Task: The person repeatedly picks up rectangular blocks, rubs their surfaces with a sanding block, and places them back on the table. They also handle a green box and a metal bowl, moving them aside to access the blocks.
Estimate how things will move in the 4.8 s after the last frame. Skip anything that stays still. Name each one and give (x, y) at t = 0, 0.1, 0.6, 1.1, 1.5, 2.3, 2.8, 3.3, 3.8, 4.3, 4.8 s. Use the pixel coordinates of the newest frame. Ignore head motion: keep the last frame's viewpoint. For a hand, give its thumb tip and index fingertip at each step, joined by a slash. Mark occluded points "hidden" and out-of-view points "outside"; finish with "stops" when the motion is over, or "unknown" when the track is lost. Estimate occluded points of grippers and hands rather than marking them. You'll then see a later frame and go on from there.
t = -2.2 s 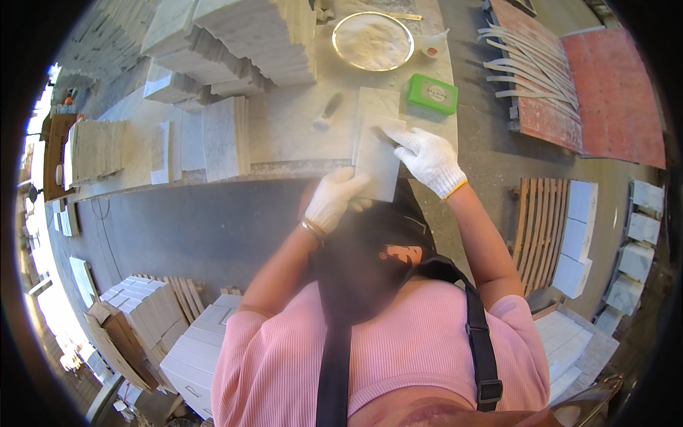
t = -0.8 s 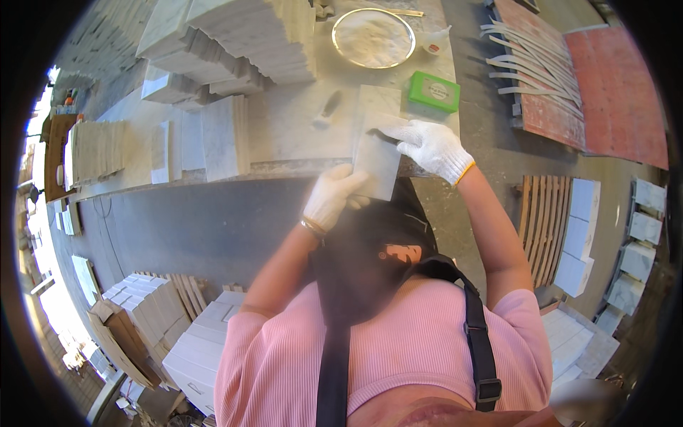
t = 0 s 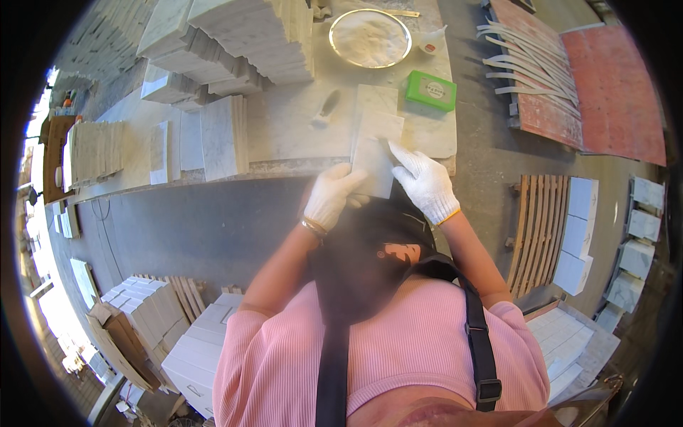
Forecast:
flat metal scraper blade: (388, 149) (389, 159) (380, 131) (388, 147) (397, 151) (374, 142) (375, 140) (378, 138) (382, 135) (369, 135) (367, 135)
right hand: (398, 169)/(388, 141) (400, 179)/(390, 151) (396, 142)/(380, 125) (399, 163)/(388, 142) (401, 172)/(402, 144) (378, 161)/(373, 135) (387, 156)/(379, 134) (390, 148)/(379, 131) (391, 149)/(383, 129) (384, 148)/(374, 132) (383, 147)/(371, 132)

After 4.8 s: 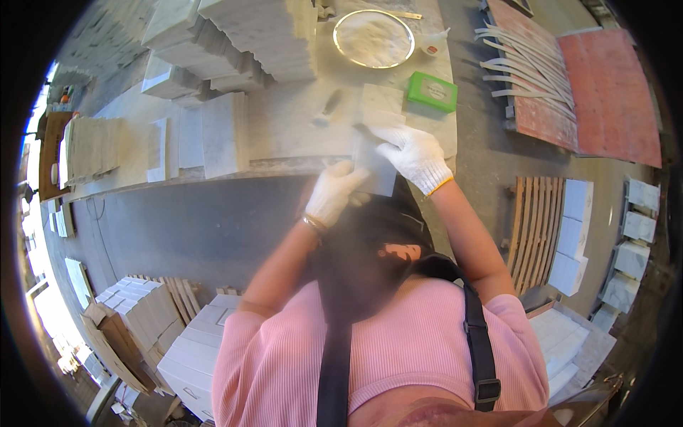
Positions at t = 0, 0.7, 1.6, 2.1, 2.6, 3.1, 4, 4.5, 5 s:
flat metal scraper blade: (369, 135) (383, 113) (388, 59) stops
small whitish sanding block: (328, 108) (328, 108) (328, 108) (328, 108) (332, 98) (388, 144) (375, 134) (373, 131) (370, 129)
left hand: (367, 167)/(368, 177) (364, 173)/(367, 177) (359, 178)/(366, 177) (358, 185)/(364, 173) (360, 186)/(367, 176) (361, 180)/(369, 175) stops
right hand: (384, 146)/(372, 131) (394, 131)/(389, 105) (371, 166)/(375, 130) (361, 130)/(355, 113) (347, 102)/(336, 96) (403, 138)/(395, 131) (383, 141)/(373, 135) (384, 142)/(375, 135) (379, 138)/(370, 131)

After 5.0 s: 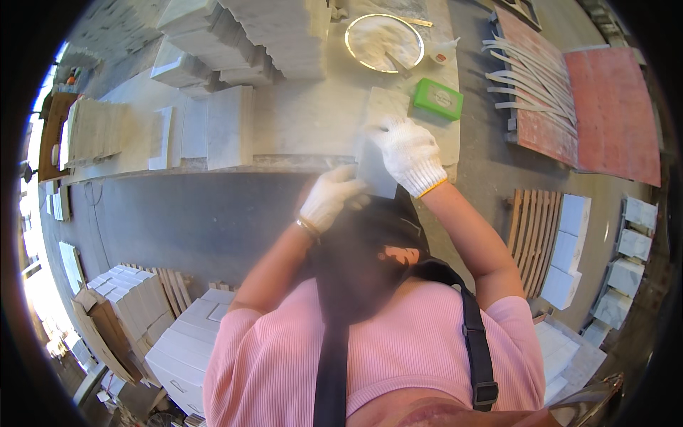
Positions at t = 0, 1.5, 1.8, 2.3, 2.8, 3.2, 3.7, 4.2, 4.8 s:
white marble tile: (377, 160) (379, 161) (382, 153) (383, 154) (377, 160) (389, 162) (390, 160) (333, 138) (228, 127)
small whitish sanding block: (375, 132) (381, 128) (385, 167) (347, 82) (333, 86) stops
left hand: (365, 181)/(372, 175) (365, 181)/(373, 178) (365, 181)/(373, 178) (367, 180)/(371, 176) (363, 183)/(372, 175) (366, 192)/(372, 177) (366, 195)/(372, 177) (312, 176)/(319, 160) (214, 154)/(220, 150)
right hand: (383, 141)/(374, 134) (390, 135)/(378, 129) (398, 175)/(382, 166) (355, 92)/(357, 75) (374, 148)/(376, 116) (416, 132)/(429, 99) (430, 128)/(427, 111) (394, 198)/(392, 169) (404, 186)/(402, 156)

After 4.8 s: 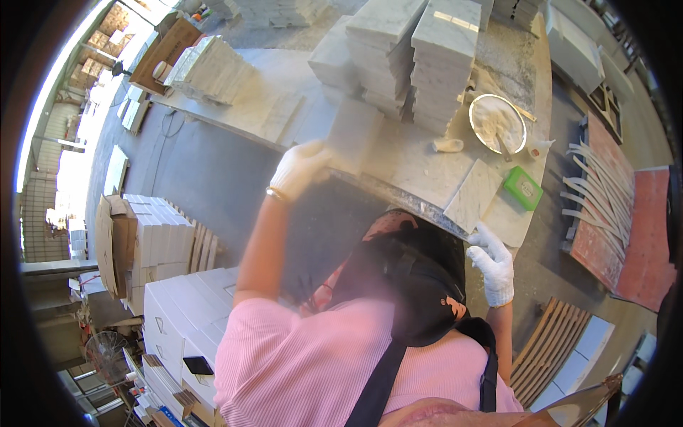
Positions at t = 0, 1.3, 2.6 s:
left hand: (330, 153)/(333, 152) (374, 158)/(346, 99) (375, 154)/(350, 110)
right hand: (472, 250)/(478, 225) (486, 252)/(491, 229) (486, 246)/(493, 227)

